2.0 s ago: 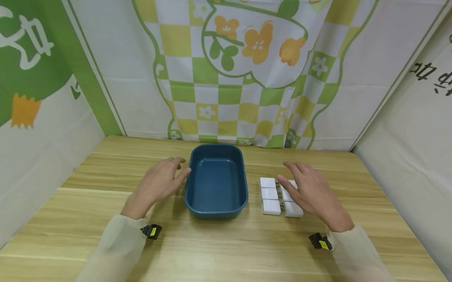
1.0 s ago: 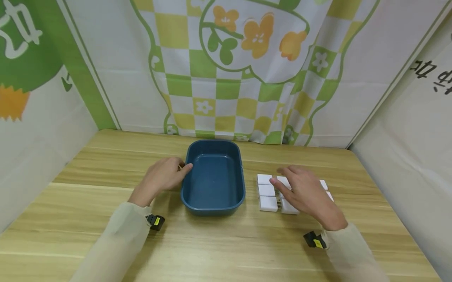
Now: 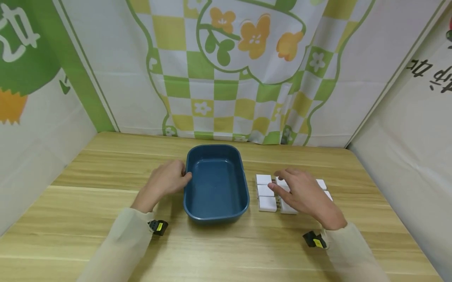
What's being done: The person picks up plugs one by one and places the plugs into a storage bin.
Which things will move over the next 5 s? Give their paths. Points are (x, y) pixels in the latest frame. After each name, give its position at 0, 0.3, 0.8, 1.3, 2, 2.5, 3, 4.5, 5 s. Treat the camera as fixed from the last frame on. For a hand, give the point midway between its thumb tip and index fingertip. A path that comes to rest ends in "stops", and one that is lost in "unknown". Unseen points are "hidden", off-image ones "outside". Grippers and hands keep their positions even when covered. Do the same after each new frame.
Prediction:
right hand: (265, 180) (264, 183) (268, 188) (266, 197) (261, 202) (261, 204) (259, 204) (256, 206) (255, 207)

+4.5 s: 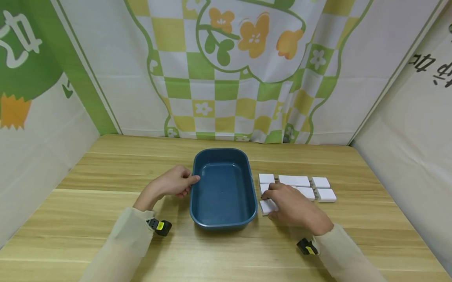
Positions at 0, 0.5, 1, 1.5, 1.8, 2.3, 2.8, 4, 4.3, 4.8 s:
white plug adapter: (269, 206) (269, 207) (269, 208) (268, 207) (269, 207) (271, 203) (274, 200) (276, 195) stops
right hand: (258, 206) (258, 207) (258, 206) (257, 207) (258, 206) (261, 203) (264, 199) (266, 195) stops

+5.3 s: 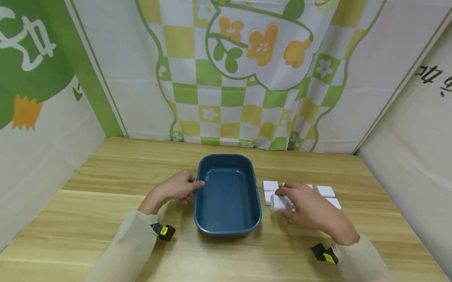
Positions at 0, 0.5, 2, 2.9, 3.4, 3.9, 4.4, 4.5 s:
white plug adapter: (281, 202) (281, 202) (269, 193) (249, 194) (239, 193) (230, 194) (220, 198) (219, 199)
right hand: (271, 202) (270, 202) (258, 194) (239, 195) (230, 194) (221, 195) (212, 200) (211, 201)

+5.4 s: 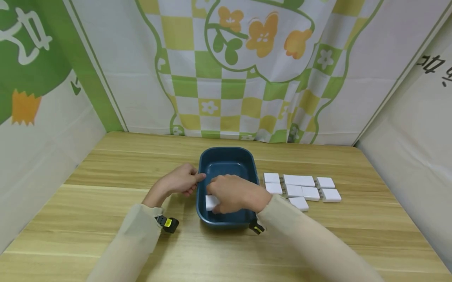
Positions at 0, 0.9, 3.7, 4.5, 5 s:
white plug adapter: (213, 202) (209, 209) (210, 212) (214, 212) (214, 212)
right hand: (207, 203) (205, 210) (206, 213) (204, 209) (205, 203)

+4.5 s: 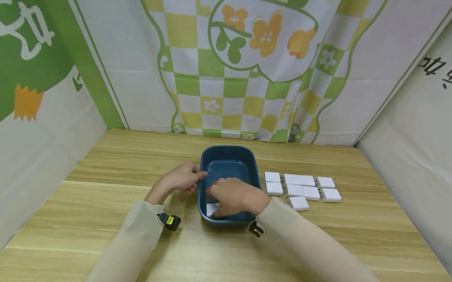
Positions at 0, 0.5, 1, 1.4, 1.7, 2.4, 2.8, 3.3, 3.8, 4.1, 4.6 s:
right hand: (205, 207) (207, 201) (214, 197) (223, 195) (231, 194) (252, 189) (262, 187) (275, 188) (284, 191) (285, 195) (286, 199)

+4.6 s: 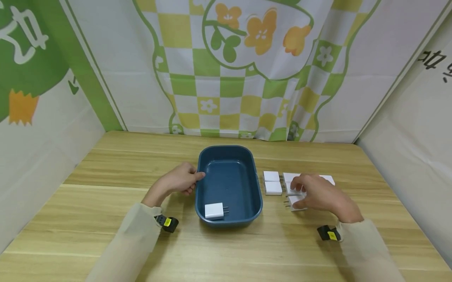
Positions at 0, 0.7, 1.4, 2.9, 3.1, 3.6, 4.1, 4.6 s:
white plug adapter: (297, 203) (296, 203) (294, 204) (296, 195) (296, 193) (296, 190) (293, 187) (293, 186)
right hand: (284, 198) (286, 204) (286, 206) (284, 196) (283, 194) (282, 190) (279, 187) (278, 187)

